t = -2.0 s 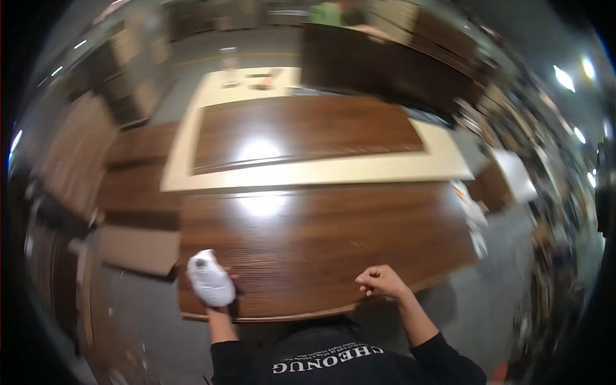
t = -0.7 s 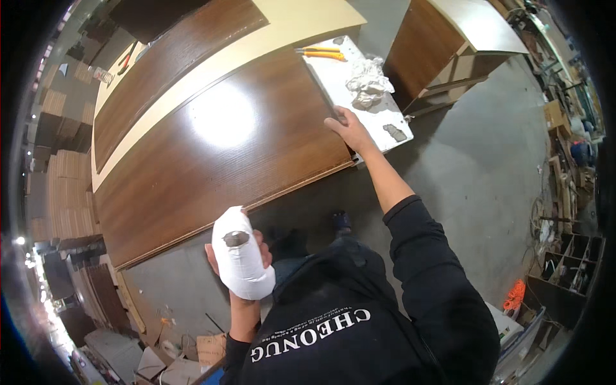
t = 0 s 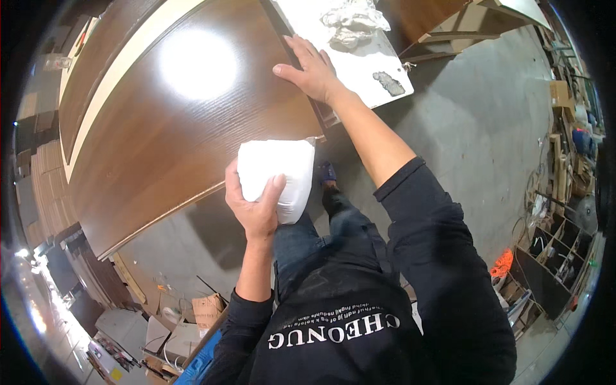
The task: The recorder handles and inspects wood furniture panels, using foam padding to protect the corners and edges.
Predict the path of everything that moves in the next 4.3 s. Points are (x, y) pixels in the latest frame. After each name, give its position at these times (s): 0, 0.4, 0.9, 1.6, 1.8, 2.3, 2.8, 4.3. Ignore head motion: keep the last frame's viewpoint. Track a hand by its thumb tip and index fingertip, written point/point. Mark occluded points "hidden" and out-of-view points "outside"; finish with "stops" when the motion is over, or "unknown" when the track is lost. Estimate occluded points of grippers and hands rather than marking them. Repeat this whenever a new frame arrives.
white plastic glue pouch: (277, 176) (286, 177) (292, 177) (275, 187) (267, 191) (245, 203) (223, 216) (177, 242)
left hand: (280, 177)/(252, 156) (299, 179)/(258, 161) (313, 182)/(264, 166) (294, 188)/(246, 177) (283, 190)/(240, 181) (256, 199)/(221, 196) (225, 211)/(201, 212) (168, 235)/(169, 242)

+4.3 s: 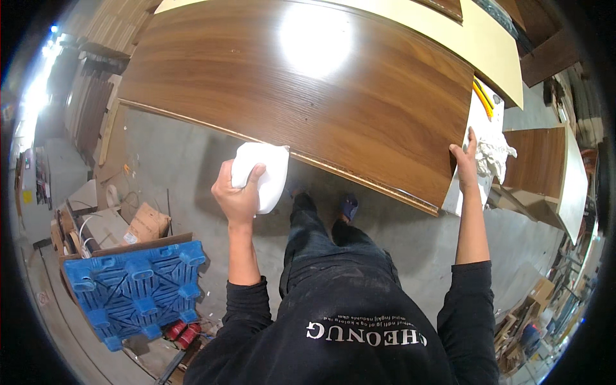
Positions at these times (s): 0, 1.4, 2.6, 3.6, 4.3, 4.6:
white plastic glue pouch: (262, 175) (199, 148) (177, 136) (160, 129) (155, 126) (150, 125)
left hand: (263, 162)/(247, 165) (194, 138)/(189, 143) (175, 127)/(170, 136) (155, 121)/(154, 133) (149, 118)/(150, 131) (144, 117)/(146, 131)
right hand: (452, 144)/(469, 128) (385, 101)/(392, 79) (399, 103)/(406, 78) (285, 69)/(288, 33) (187, 93)/(182, 68) unknown

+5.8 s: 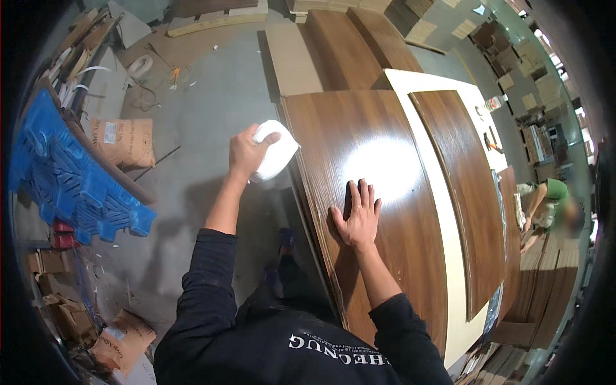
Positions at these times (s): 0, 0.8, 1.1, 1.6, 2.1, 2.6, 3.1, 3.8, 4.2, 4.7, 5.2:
white plastic glue pouch: (273, 150) (269, 117) (260, 107) (221, 100) (236, 139) (198, 137) (202, 133) (193, 134) (192, 131) (204, 130) (283, 138)
left hand: (280, 134)/(265, 138) (279, 100)/(262, 103) (270, 88)/(254, 92) (243, 102)/(241, 92) (228, 113)/(260, 119) (191, 107)/(227, 118) (194, 103)/(228, 115) (186, 104)/(221, 114) (185, 102)/(218, 110) (190, 102)/(229, 114) (295, 137)/(294, 153)

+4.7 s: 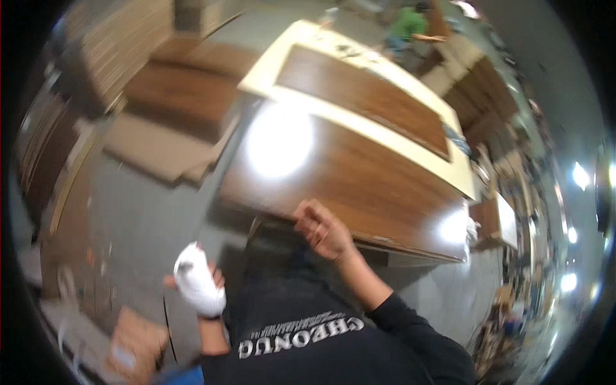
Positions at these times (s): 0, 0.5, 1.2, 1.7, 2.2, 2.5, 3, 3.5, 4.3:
white plastic glue pouch: (199, 280) (251, 219) (444, 255) (434, 259) (455, 240) (469, 247) (486, 247) (480, 261) (466, 277)
crumpled white rag: (472, 229) (472, 229) (472, 229) (472, 229) (447, 224) (441, 222) (460, 231) (485, 248) (479, 257)
left hand: (165, 279)/(195, 250) (260, 210)/(264, 217) (449, 233)/(462, 244) (437, 239)/(444, 253) (453, 223)/(463, 231) (469, 237)/(469, 232) (488, 235)/(492, 230) (481, 259)/(484, 252) (471, 266)/(468, 260)
right hand: (316, 214)/(304, 210) (353, 251)/(343, 250) (427, 315)/(421, 315) (441, 297)/(438, 293) (443, 226)/(438, 230) (441, 223)/(439, 222) (462, 228)/(457, 225) (459, 243)/(453, 234) (470, 228)/(467, 231)

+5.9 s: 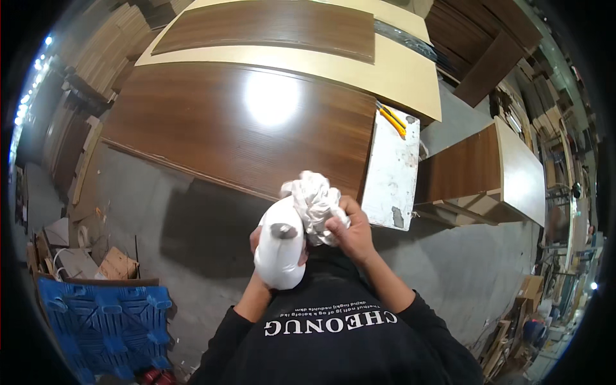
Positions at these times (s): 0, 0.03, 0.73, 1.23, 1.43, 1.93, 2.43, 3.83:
white plastic glue pouch: (280, 244) (281, 242) (277, 242) (258, 243) (254, 249) (249, 241) (269, 252) (279, 246)
crumpled white rag: (315, 203) (316, 203) (311, 191) (290, 196) (295, 197) (293, 200) (307, 198) (325, 223)
left hand: (250, 223)/(293, 218) (255, 220)/(293, 223) (250, 222)/(287, 222) (223, 227)/(262, 216) (225, 232)/(261, 223) (226, 226)/(256, 217) (237, 232)/(281, 231) (276, 250)/(265, 205)
right hand: (325, 217)/(336, 215) (320, 222)/(329, 221) (302, 221)/(327, 225) (338, 198)/(339, 206) (359, 191)/(350, 194) (307, 239)/(336, 191) (329, 197)/(349, 168) (336, 237)/(331, 217)

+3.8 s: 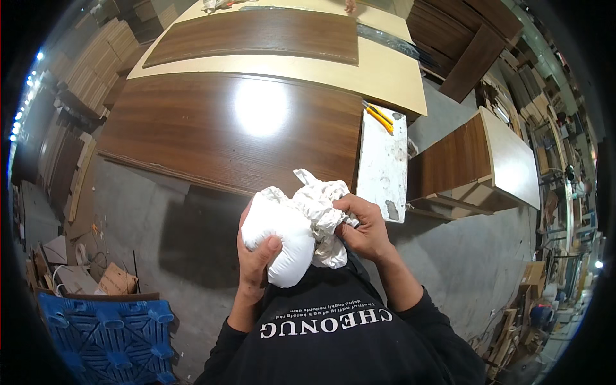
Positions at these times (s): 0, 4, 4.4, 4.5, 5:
white plastic glue pouch: (279, 239) (317, 229) (307, 218) (296, 235) hidden
crumpled white rag: (322, 214) (380, 150) stops
left hand: (276, 241)/(263, 200) (331, 236)/(282, 211) (320, 227)/(277, 201) (308, 238)/(270, 212) (280, 198)/(296, 182)

